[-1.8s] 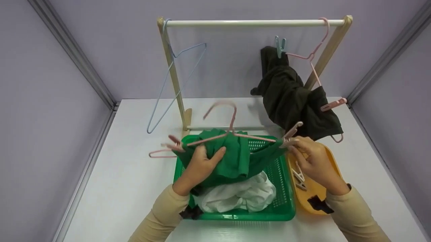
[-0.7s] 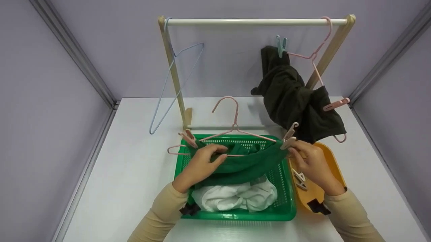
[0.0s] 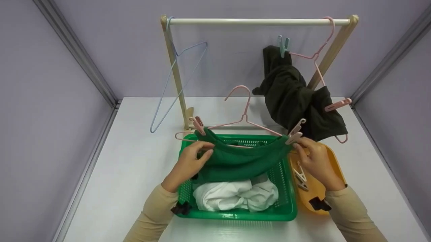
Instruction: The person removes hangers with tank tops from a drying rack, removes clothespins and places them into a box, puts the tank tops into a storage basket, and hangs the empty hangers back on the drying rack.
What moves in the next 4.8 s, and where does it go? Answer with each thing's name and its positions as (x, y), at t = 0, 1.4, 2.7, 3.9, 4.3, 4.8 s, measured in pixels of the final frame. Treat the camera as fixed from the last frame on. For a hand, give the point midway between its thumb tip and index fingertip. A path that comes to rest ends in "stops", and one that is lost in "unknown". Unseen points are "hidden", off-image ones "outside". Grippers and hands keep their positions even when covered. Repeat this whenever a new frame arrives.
pink wire hanger: (244, 122) (247, 127) (250, 128) (246, 128) stops
beige clothespin: (296, 132) (297, 133) (298, 136) (301, 144) (302, 150) (309, 155)
pink clothespin: (197, 125) (199, 136) (200, 135) (196, 136) stops
left hand: (215, 147) (197, 144) (196, 144) (194, 144) stops
right hand: (292, 143) (294, 144) (296, 136) (301, 147) (302, 154) (306, 157)

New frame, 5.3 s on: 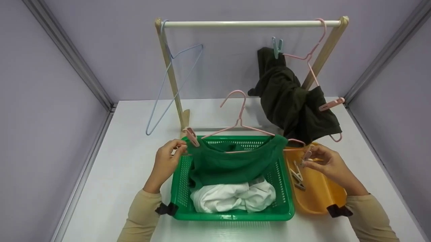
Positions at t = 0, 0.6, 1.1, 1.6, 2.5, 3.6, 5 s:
beige clothespin: (306, 157) (307, 166) (303, 171) (300, 171) (302, 172) hidden (302, 173)
right hand: (304, 158) (302, 164) (302, 166) (301, 171) (304, 169) (288, 170) (246, 168)

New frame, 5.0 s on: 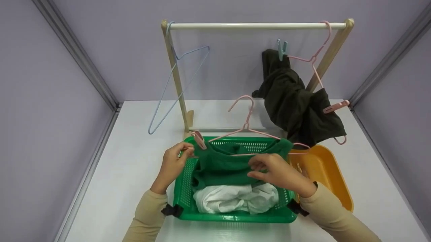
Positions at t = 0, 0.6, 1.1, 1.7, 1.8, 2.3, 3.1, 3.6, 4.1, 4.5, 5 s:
pink wire hanger: (246, 130) (247, 131) (248, 132) (250, 135) (250, 135) (254, 138) (255, 140) (255, 139) (253, 137) stops
green tank top: (234, 167) (224, 169) (222, 171) (222, 173) stops
pink clothespin: (199, 140) (200, 141) (202, 142) (201, 142) (201, 142) (203, 143) (204, 146) (204, 146) (204, 144) (204, 145) (206, 149)
right hand: (248, 169) (228, 162) (217, 151) (205, 142) (203, 142) (200, 143) (201, 147) (201, 148) (202, 145) (202, 145) (202, 149)

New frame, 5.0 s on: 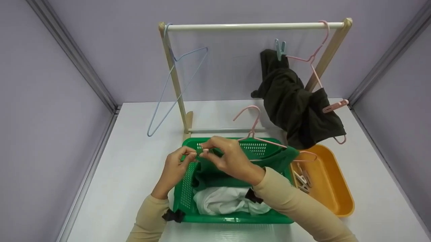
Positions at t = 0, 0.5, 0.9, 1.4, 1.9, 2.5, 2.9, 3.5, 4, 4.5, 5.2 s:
pink wire hanger: (251, 137) (248, 136) (248, 136) (245, 133) (244, 132) (242, 131) (242, 131) (241, 130) (240, 130) (241, 132) (243, 133)
green tank top: (223, 177) (221, 178) (222, 179) (221, 170) (231, 169) (235, 168) stops
pink clothespin: (205, 151) (212, 161) (216, 162) (228, 165) (246, 165) (263, 165) (276, 162) (297, 156) (303, 157) (305, 163) (305, 165)
right hand: (202, 151) (207, 160) (212, 162) (224, 166) (241, 165) (259, 164) (272, 161) (292, 155) (299, 154) (304, 157) (310, 166)

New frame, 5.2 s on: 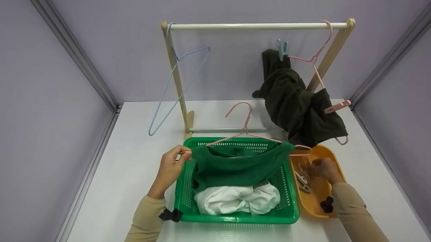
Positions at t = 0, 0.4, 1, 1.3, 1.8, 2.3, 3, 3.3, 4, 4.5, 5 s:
pink clothespin: (306, 166) (310, 170) (313, 173) stops
left hand: (194, 152) (193, 152) (194, 151) (194, 151) (193, 151) (194, 152) (193, 154) (193, 154) (196, 151) (203, 150) (198, 148)
right hand: (311, 167) (312, 168) (310, 166) (307, 165) (308, 158) (306, 154) (301, 152) (298, 153) (301, 155) stops

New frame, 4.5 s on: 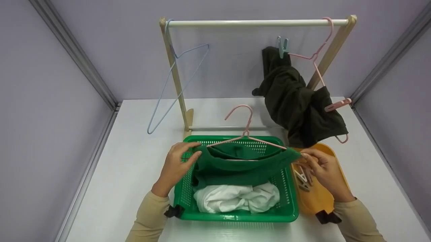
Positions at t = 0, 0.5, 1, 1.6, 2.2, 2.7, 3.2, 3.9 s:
pink wire hanger: (246, 136) (249, 136) (254, 135) (263, 130) (262, 130) (261, 130) (260, 129) (255, 130)
green tank top: (240, 169) (240, 167) (238, 164) (234, 160) (234, 161) (234, 161) (233, 161) (241, 166)
left hand: (202, 148) (197, 146) (188, 143) (180, 141) (183, 143) (185, 145) (188, 150) (184, 146)
right hand: (301, 154) (302, 154) (307, 155) (312, 154) (312, 153) (313, 152) (310, 152) (305, 153)

